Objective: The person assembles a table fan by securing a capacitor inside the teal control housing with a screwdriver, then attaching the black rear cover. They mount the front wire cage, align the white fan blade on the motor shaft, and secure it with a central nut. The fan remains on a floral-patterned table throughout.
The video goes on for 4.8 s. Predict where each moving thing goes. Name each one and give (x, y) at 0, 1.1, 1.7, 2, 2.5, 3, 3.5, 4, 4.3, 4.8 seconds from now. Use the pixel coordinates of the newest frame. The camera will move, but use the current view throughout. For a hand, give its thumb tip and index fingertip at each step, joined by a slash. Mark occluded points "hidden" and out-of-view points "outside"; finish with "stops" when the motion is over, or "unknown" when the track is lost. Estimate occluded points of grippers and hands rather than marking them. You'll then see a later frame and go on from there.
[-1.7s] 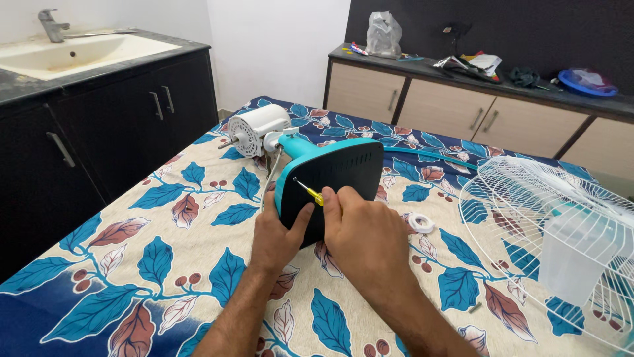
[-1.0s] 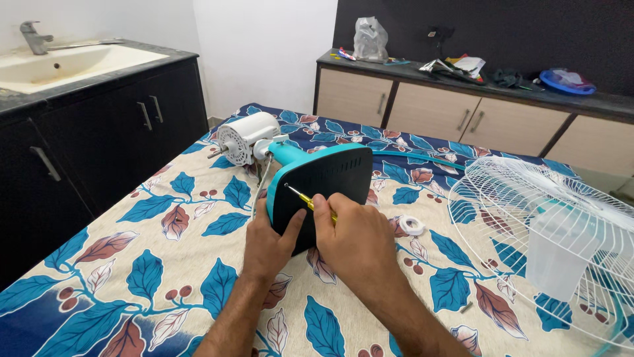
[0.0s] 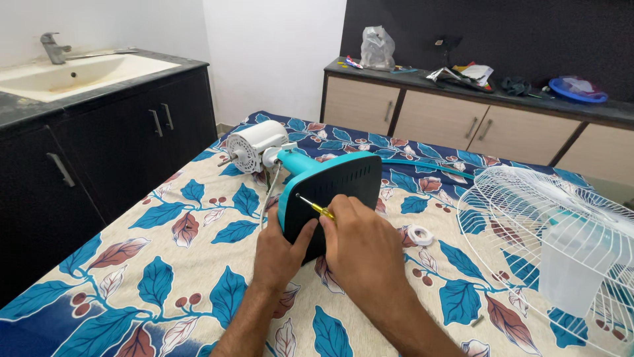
teal fan body with white motor and black base: (302, 165) (300, 158) (296, 175) (244, 191) (267, 189) (272, 187) (279, 184) (284, 176) (288, 173) (294, 177)
yellow screwdriver: (321, 210) (313, 206) (437, 247) (433, 253) (384, 219) (418, 222) (459, 220) (488, 246) (458, 294) (424, 277)
black blade cap knob: hidden hidden (373, 234) (373, 234) (376, 220) (391, 217) stops
left hand: (313, 222)/(288, 207) (309, 218)/(286, 200) (269, 179)/(264, 172) (194, 193)/(203, 183) (185, 221)/(207, 218) (200, 220)/(218, 219) (216, 221)/(228, 223) (263, 230)/(247, 219) (287, 234)/(259, 227) (290, 242)/(257, 226)
right hand: (323, 219)/(334, 219) (315, 207)/(326, 215) (442, 251)/(444, 252) (429, 261)/(428, 244) (374, 222)/(383, 216) (413, 234)/(418, 220) (452, 226)/(455, 223) (475, 256)/(472, 254) (458, 310)/(459, 303) (414, 284)/(421, 277)

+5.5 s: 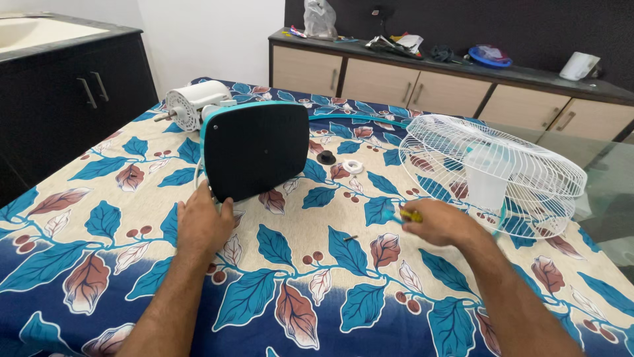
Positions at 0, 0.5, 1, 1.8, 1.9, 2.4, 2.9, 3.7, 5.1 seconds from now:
teal fan body with white motor and black base: (230, 119) (235, 118) (234, 113) (267, 110) (267, 110) (274, 110) (284, 109) (330, 150) (335, 136)
yellow screwdriver: (409, 214) (396, 199) (358, 182) (286, 158) (286, 158) (302, 159) (312, 156) (415, 116) (425, 120)
teal plastic grille rim: (376, 119) (361, 97) stops
left hand: (230, 202)/(204, 181) (235, 197)/(203, 171) (247, 158)/(224, 146) (226, 167)/(214, 160) (233, 167)/(228, 168) (206, 119)/(186, 111) (202, 109)/(196, 123) (232, 118)/(232, 111) (273, 134)/(242, 96)
right hand: (404, 230)/(409, 223) (386, 206)/(392, 215) (352, 186)/(355, 187) (268, 165)/(312, 129) (271, 164)/(312, 131) (287, 161)/(323, 139) (300, 155)/(323, 134) (389, 123)/(406, 108) (407, 110)/(436, 111)

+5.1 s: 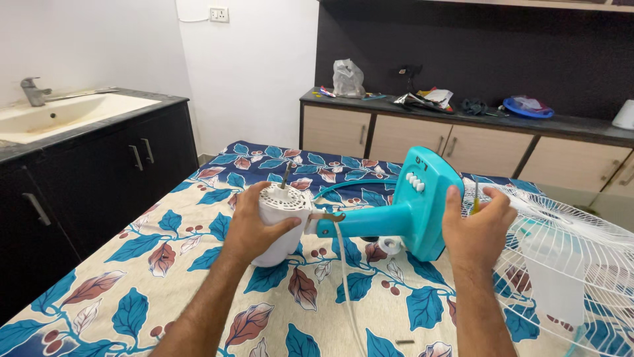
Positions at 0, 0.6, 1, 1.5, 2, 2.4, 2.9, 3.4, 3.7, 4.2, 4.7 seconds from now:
yellow screwdriver: (475, 205) (356, 254) (352, 267) (354, 274) stops
white wire rear fan grille: (555, 216) (555, 216) (555, 216) (555, 216) (555, 216) (555, 216) (555, 216) (555, 216) (555, 216) (567, 225) (552, 232)
left hand: (300, 220)/(268, 180) (298, 227)/(261, 185) (297, 250)/(242, 206) (295, 252)/(236, 212) (295, 256)/(242, 216) (293, 260)/(237, 215) (292, 258)/(235, 214) (297, 256)/(239, 216) (293, 252)/(239, 213) stops
right hand: (450, 191)/(485, 190) (349, 251)/(354, 252) (347, 266)/(347, 253) (368, 251)/(376, 248) (356, 248)/(370, 243) (344, 262)/(358, 254) (348, 265)/(363, 255) (360, 253)/(368, 250) (498, 187)/(488, 193) (511, 258)/(528, 215) (500, 273)/(503, 217)

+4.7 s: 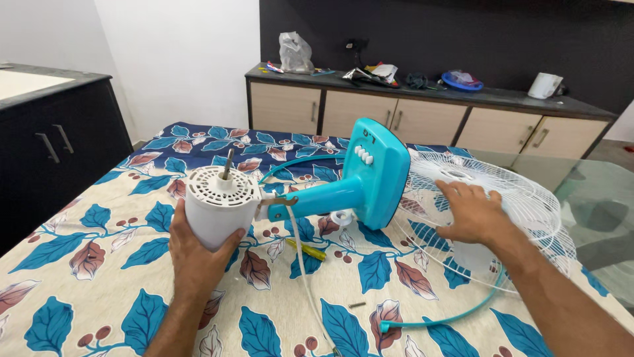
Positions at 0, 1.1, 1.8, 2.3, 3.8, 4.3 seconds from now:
white wire rear fan grille: (480, 193) (482, 169) (474, 185) (477, 182) (497, 12) (322, 8)
right hand: (439, 234)/(441, 184) (472, 165)/(470, 156) (431, 227)/(446, 186) (437, 222)/(450, 174) (512, 163)/(509, 155) (438, 62)/(439, 42)

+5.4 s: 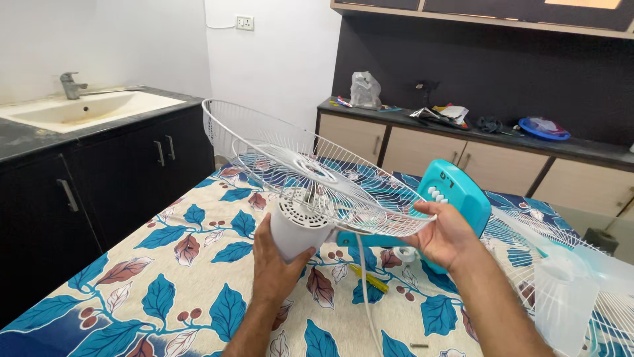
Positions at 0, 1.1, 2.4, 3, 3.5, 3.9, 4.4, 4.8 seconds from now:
teal fan body with white motor and black base: (384, 235) (378, 224) (376, 224) (383, 222) (380, 221) (384, 223) (382, 227) (372, 225)
white wire rear fan grille: (312, 173) (303, 205) stops
white plastic ring nut: (406, 253) hidden hidden hidden hidden hidden (359, 167) (306, 184)
left hand: (313, 250)/(267, 214) (311, 246)/(278, 214) (308, 243)/(281, 214) (307, 243)/(284, 214) (305, 243)/(285, 216) (305, 245)/(288, 218) stops
right hand: (419, 205)/(408, 202) (391, 220)/(397, 211) (381, 204)/(380, 188) (413, 260)/(410, 260) (386, 253)/(399, 263) (390, 261)/(405, 269) (365, 175)/(363, 166) (310, 191)/(315, 182)

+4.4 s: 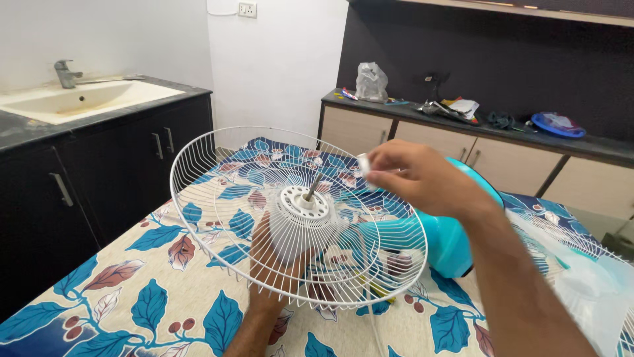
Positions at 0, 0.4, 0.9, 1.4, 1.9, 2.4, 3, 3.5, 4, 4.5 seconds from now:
white plastic ring nut: (366, 171) (306, 186) (306, 195) (303, 196) (305, 199) (306, 196) (308, 199) (306, 198) (305, 201) (305, 194)
left hand: (302, 257)/(285, 230) (301, 253)/(286, 228) (300, 250)/(288, 226) (299, 248)/(289, 226) (297, 248)/(290, 228) (296, 248)/(292, 229) (295, 249)/(294, 232) (292, 247)/(294, 232) (290, 246)/(294, 232) (281, 245)/(287, 233)
right hand: (372, 180)/(369, 169) (311, 194)/(317, 184) (308, 202)/(307, 170) (305, 200)/(307, 180) (294, 195)/(316, 195) (307, 210)/(305, 185) (320, 177)/(319, 177) (342, 185)/(321, 164) (324, 178)/(320, 171) (317, 191)/(308, 174)

